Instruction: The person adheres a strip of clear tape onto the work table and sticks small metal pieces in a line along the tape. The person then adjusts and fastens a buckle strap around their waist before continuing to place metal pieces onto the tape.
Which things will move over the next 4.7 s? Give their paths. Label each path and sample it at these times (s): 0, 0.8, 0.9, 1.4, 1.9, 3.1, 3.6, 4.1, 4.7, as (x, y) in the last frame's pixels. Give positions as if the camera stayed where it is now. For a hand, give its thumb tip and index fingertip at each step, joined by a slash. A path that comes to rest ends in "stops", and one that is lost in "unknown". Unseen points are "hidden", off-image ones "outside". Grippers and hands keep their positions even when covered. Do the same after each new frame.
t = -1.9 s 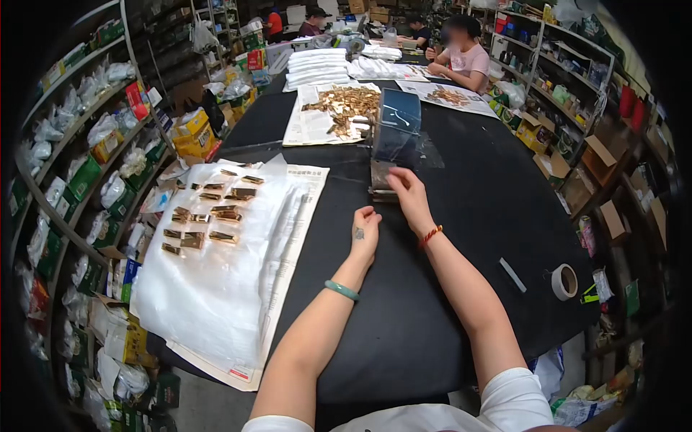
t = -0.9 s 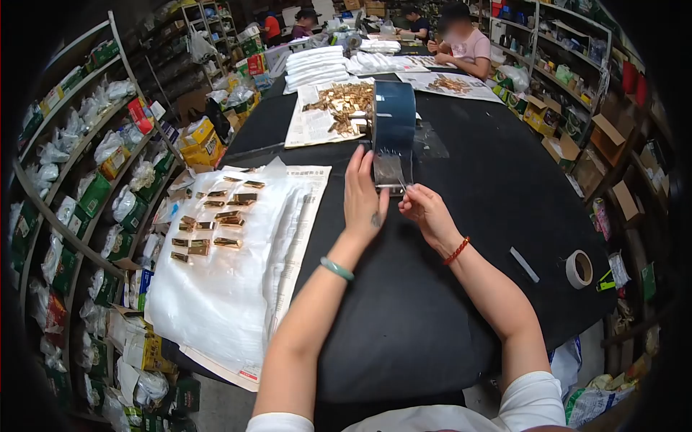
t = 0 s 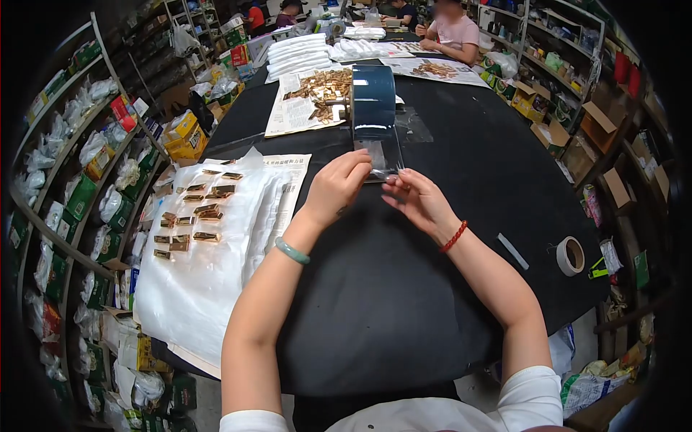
clear tape strip: (387, 164) (393, 159) (394, 162) (385, 172) (390, 205) (382, 208) (385, 272) (390, 274) (380, 275)
left hand: (364, 171)/(368, 165) (367, 161)/(375, 136) (378, 158)/(385, 135) (389, 197)/(390, 181) (402, 239)/(405, 221) (387, 251)/(394, 236) (398, 390)/(411, 366) (397, 386)/(410, 359) (393, 386)/(411, 362)
right hand: (401, 171)/(400, 178) (400, 177)/(401, 187) (401, 177)/(401, 187) (402, 196)/(403, 210) (386, 173)/(369, 169) (413, 173)/(404, 169) (383, 182)/(384, 169) (384, 183)/(392, 173) (391, 178)/(399, 165)

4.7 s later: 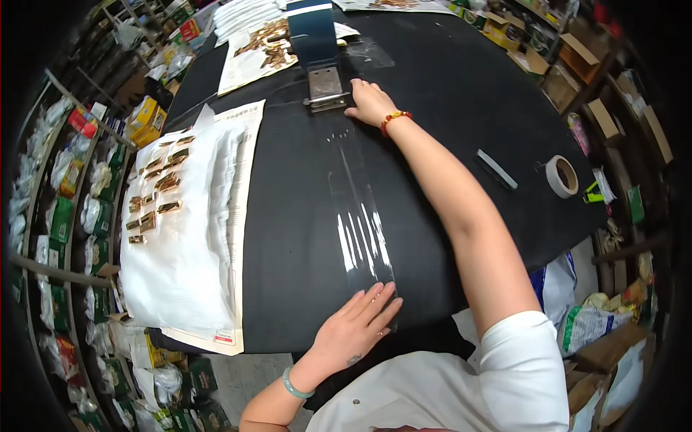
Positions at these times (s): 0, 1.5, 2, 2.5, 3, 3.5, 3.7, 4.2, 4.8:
tape dispenser with blue roll: (316, 45) (316, 45) (317, 43) (314, 43) (316, 43) (329, 38) (333, 40) (329, 46) (329, 46)
clear tape strip: (358, 211) (371, 215) (360, 216) (360, 216) (360, 216) (360, 216) (360, 216) (361, 212) (381, 233)
small gray bar: (496, 168) (317, 119) (338, 111) stops
small metal thread snips: hidden hidden hidden hidden hidden hidden hidden (481, 217) (515, 215)
left hand: (383, 330)/(398, 300) (396, 329)/(406, 297) (346, 247)/(347, 203) (289, 54)/(301, 57) (284, 39)/(302, 30) (292, 34)/(308, 25) (297, 48)/(308, 52) (398, 326)/(392, 287) (396, 348)/(401, 329)
right hand: (351, 106)/(357, 91) (325, 114)/(322, 101) (342, 100)/(345, 96) (341, 100)/(344, 98) (343, 97)/(346, 95) (355, 91)/(356, 89) (355, 95)/(357, 89) (469, 223)/(464, 194) (441, 319)/(438, 311)

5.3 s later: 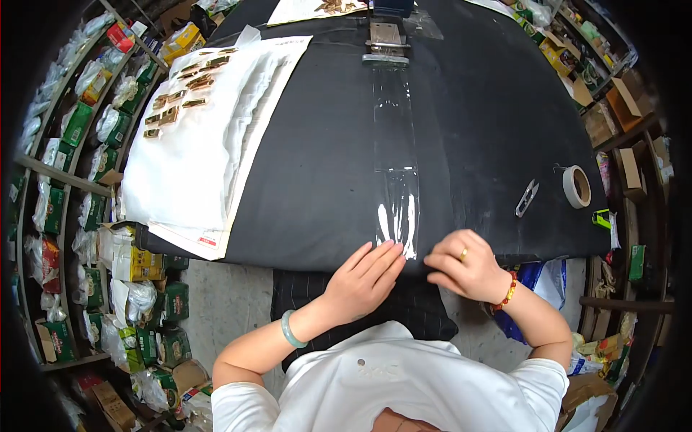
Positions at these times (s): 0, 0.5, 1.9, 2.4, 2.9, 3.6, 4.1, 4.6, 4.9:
left hand: (390, 278)/(403, 254) (396, 305)/(408, 278) (200, 118)/(194, 102) (193, 110)/(191, 103) (196, 112)/(193, 104) (199, 109)/(198, 97) (197, 188)/(211, 167) (184, 283)/(197, 255) (189, 292)/(203, 260)
right hand: (426, 276)/(427, 262) (441, 275)/(433, 249) unknown

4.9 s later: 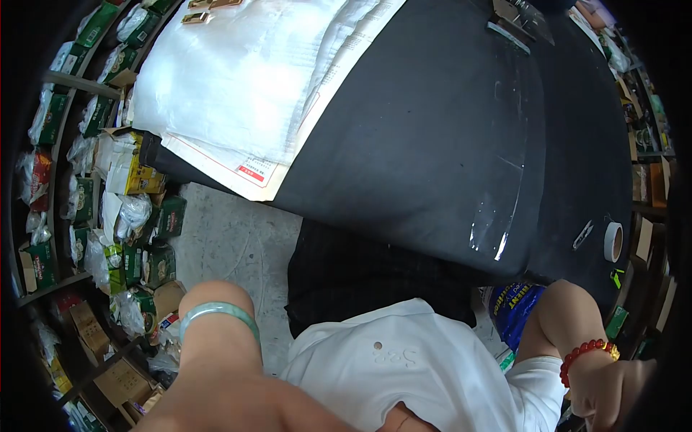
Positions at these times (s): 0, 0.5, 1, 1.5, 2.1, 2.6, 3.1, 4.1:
left hand: (406, 401)/(459, 335) outside outside/(445, 412) outside/(491, 429) outside outside outside unknown

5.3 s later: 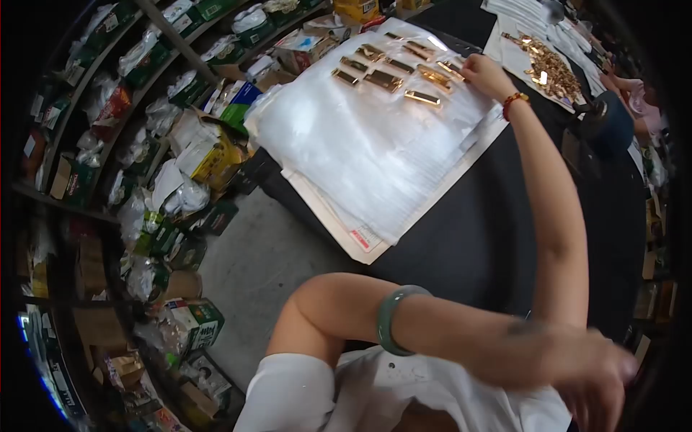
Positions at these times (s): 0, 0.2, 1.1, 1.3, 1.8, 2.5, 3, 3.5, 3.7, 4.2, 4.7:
gold rectangular metal piece: (453, 69) (452, 69) (490, 82) (551, 211) (539, 328) (538, 333) (523, 334) (501, 335) stops
left hand: (615, 362)/(612, 402) (477, 186)/(528, 191) (242, 422)/outside outside (488, 348)/(506, 343) (475, 388)/(495, 384) (477, 350)/(491, 348) (476, 336)/(491, 333) (481, 338)/(497, 335) (487, 314)/(511, 306) (431, 108)/(429, 97)
right hand: (456, 74)/(459, 76) (464, 77)/(467, 79) (513, 94)/(505, 94) (564, 218)/(557, 213) (540, 343)/(543, 337) (528, 368)/(533, 364) (531, 345)/(536, 342) (510, 343)/(515, 339) (509, 344)/(515, 339) (538, 342)/(540, 332) (486, 111)/(483, 102)

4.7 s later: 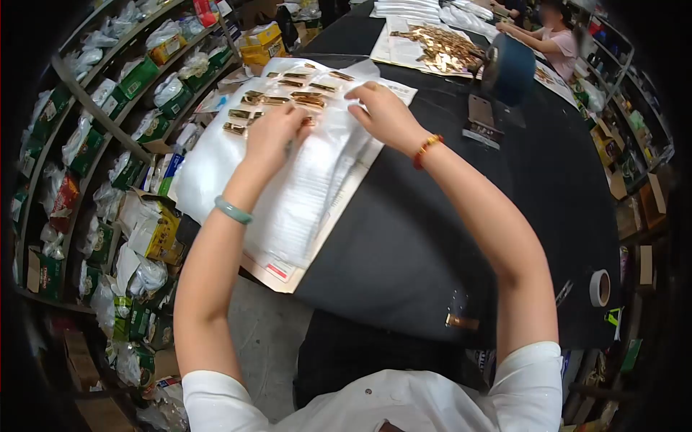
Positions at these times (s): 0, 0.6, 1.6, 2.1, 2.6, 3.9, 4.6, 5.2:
gold rectangular metal piece: (342, 76) (329, 75) (463, 274) (462, 286) hidden (474, 305) (467, 308) (472, 310)
gold rectangular metal piece: (304, 121) (284, 103) (455, 275) (454, 286) hidden (458, 302) (444, 272) (463, 290)
left hand: (305, 128)/(300, 120) (290, 102)/(291, 102) (459, 266)/(456, 271) (458, 278)/(455, 282) unknown
right hand: (356, 109)/(353, 102) (347, 81)/(348, 82) unknown

